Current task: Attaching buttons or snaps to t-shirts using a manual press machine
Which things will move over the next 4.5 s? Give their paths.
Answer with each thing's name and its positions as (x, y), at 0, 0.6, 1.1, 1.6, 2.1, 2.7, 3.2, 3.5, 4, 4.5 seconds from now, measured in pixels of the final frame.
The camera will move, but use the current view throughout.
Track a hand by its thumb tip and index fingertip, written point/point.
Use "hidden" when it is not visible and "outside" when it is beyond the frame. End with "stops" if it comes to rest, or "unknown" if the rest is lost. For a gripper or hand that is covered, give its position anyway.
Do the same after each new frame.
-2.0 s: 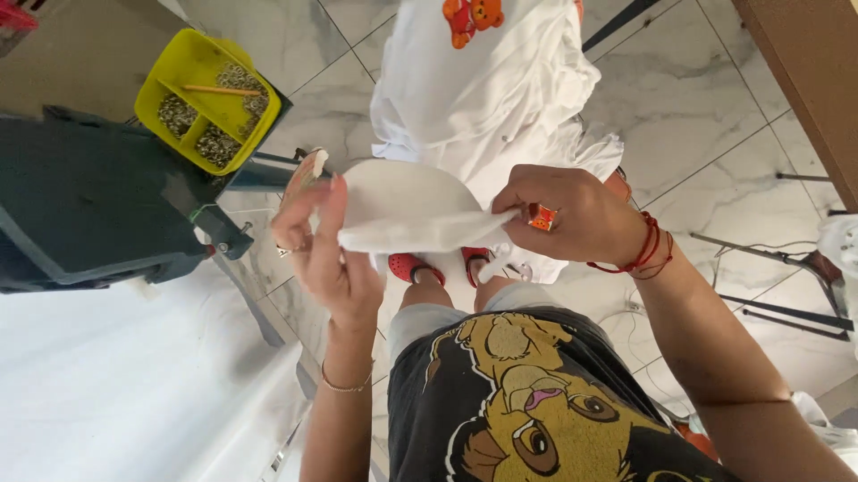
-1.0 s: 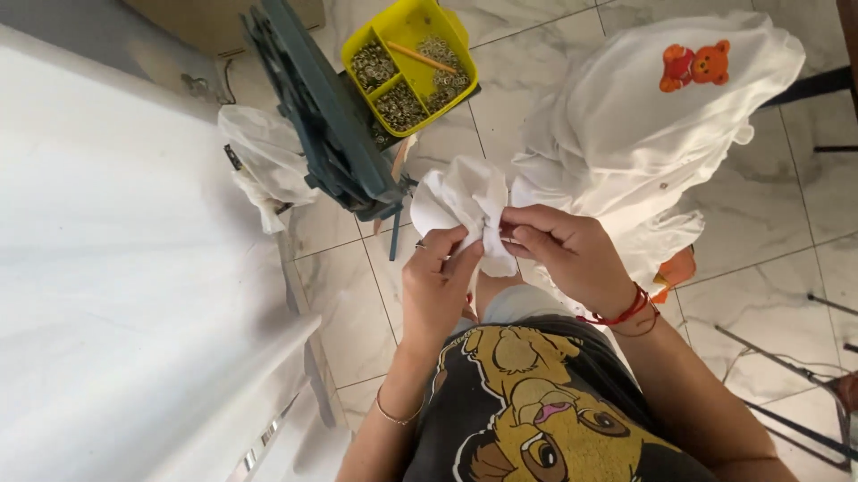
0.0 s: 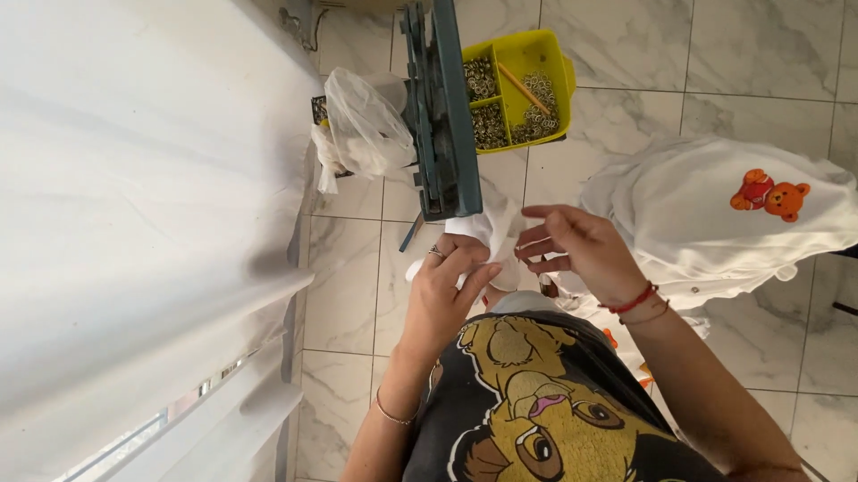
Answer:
small white fabric garment: (483, 238) (498, 251) (495, 257) (479, 252) (494, 267) (480, 269) (474, 245) (434, 237) (448, 243) (419, 254)
left hand: (499, 266)/(488, 260) (498, 285)/(492, 282) (488, 288)/(491, 286) (468, 279)/(469, 268) (480, 287)/(479, 276) (506, 327)/(485, 251) (516, 251)/(515, 245) (491, 242)/(490, 242) (464, 263)/(461, 266) (448, 257)/(448, 256)
right hand: (550, 212)/(526, 215) (551, 211)/(543, 211) (524, 220)/(505, 226) (557, 218)/(561, 217) (558, 238)/(552, 236) (529, 248)/(523, 241) (525, 246)/(522, 229) (522, 159)/(523, 151) (474, 69)/(478, 79) (465, 210)/(459, 211)

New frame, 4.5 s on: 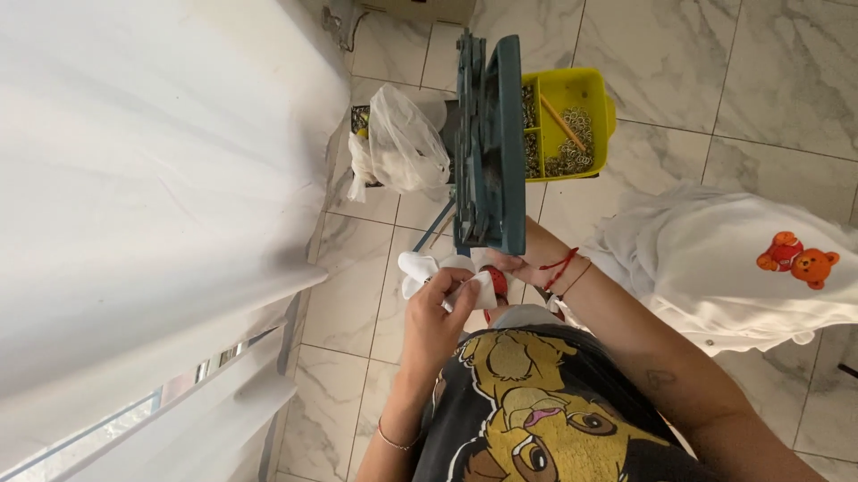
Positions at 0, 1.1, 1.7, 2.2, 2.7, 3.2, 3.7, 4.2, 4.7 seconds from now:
small white fabric garment: (442, 277) (441, 285) (432, 287) (440, 271) (466, 288) (454, 285) (474, 277) (441, 237) (464, 258)
left hand: (471, 285)/(471, 283) (459, 288)/(460, 284) (449, 290)/(451, 287) (462, 299)/(467, 294) (487, 318)/(471, 308) (497, 322)/(488, 318) (463, 252)/(464, 254) (453, 235)/(457, 241) (453, 235)/(454, 243)
right hand: (489, 237)/(483, 236) (523, 179)/(522, 176) (460, 235)/(454, 230) (478, 287)/(472, 278) (487, 304)/(479, 293) (492, 310)/(485, 310) (497, 249)/(493, 242) (482, 226)/(482, 224) (480, 233)/(486, 227)

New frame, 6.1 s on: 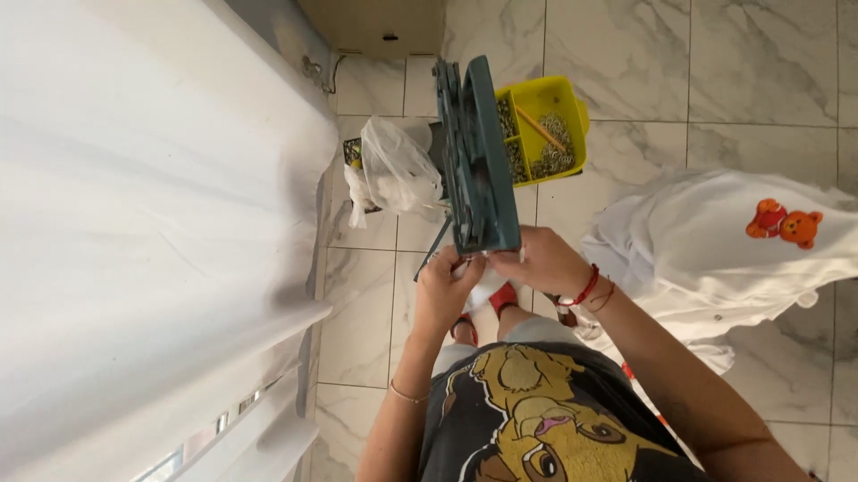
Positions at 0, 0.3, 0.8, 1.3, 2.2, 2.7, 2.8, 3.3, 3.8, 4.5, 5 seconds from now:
small white fabric garment: (480, 284) (497, 288) (450, 263) (475, 276) (475, 271) (468, 273) (468, 274) (460, 274) (452, 276) (464, 267) (454, 265)
left hand: (480, 263)/(470, 269) (492, 273)/(491, 276) (483, 276)/(483, 273) (479, 282)/(478, 281) (479, 279)/(481, 277) (476, 278)/(478, 286) (475, 279)/(478, 286) (471, 283)/(474, 281) (468, 284)/(470, 284) (453, 251)/(458, 254) (458, 251)/(461, 253)
right hand: (497, 257)/(501, 262) (520, 169)/(525, 171) (498, 129)/(505, 128) (498, 118)/(498, 125) (503, 207)/(499, 206) (540, 114)/(546, 118) (542, 115)/(549, 120) (467, 232)/(483, 241) (465, 245)/(464, 243) (467, 242)/(469, 240) (470, 241)/(481, 248)

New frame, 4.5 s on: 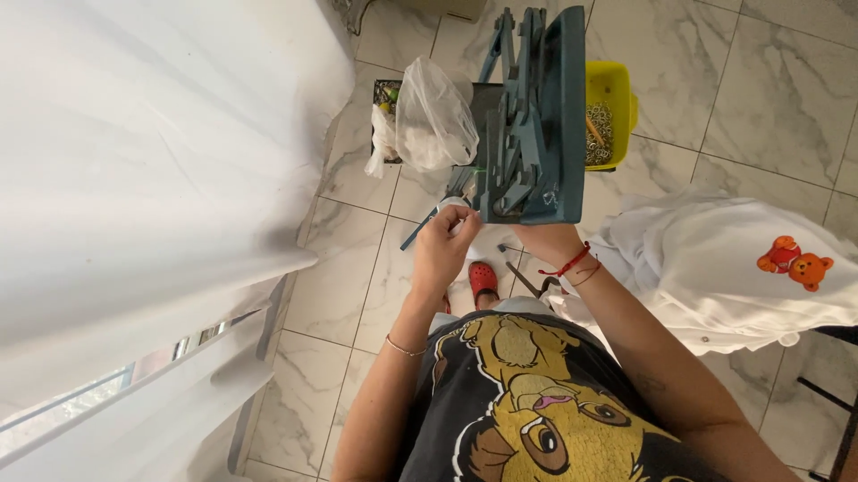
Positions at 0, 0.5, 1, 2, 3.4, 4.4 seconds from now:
small white fabric garment: (480, 234) (468, 230) (441, 211) (511, 254) (505, 259) (491, 263)
left hand: (473, 216)/(476, 220) (477, 217)/(478, 220) (473, 217)/(474, 223) (503, 247)/(505, 254) (490, 246)/(495, 255) (477, 252)/(483, 259)
right hand: (491, 210)/(491, 208) (492, 210)/(500, 220) (499, 208)/(511, 229) (553, 148)/(555, 148) (567, 156)/(565, 143) (581, 140)/(580, 136)

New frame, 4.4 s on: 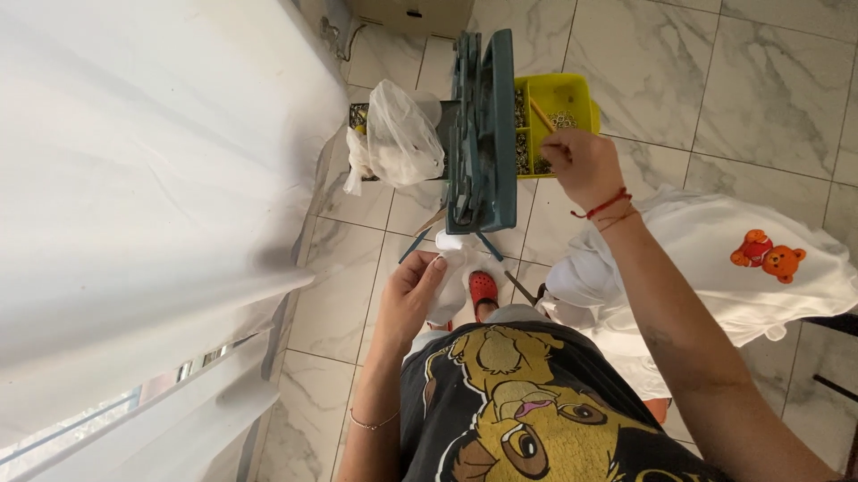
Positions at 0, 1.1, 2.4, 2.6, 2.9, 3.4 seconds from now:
small white fabric garment: (456, 270) (407, 286) (393, 285) (410, 296) (439, 276) (443, 269)
left hand: (441, 260)/(450, 267) (382, 301)/(386, 303) (435, 310)/(421, 315) (410, 302)/(397, 278) (457, 258)/(452, 255) (452, 240)/(457, 237)
right hand: (544, 148)/(543, 144) (462, 251)/(467, 252) (427, 284)/(427, 281) (429, 299)/(433, 301) (461, 248)/(464, 249) (471, 236)/(473, 223)

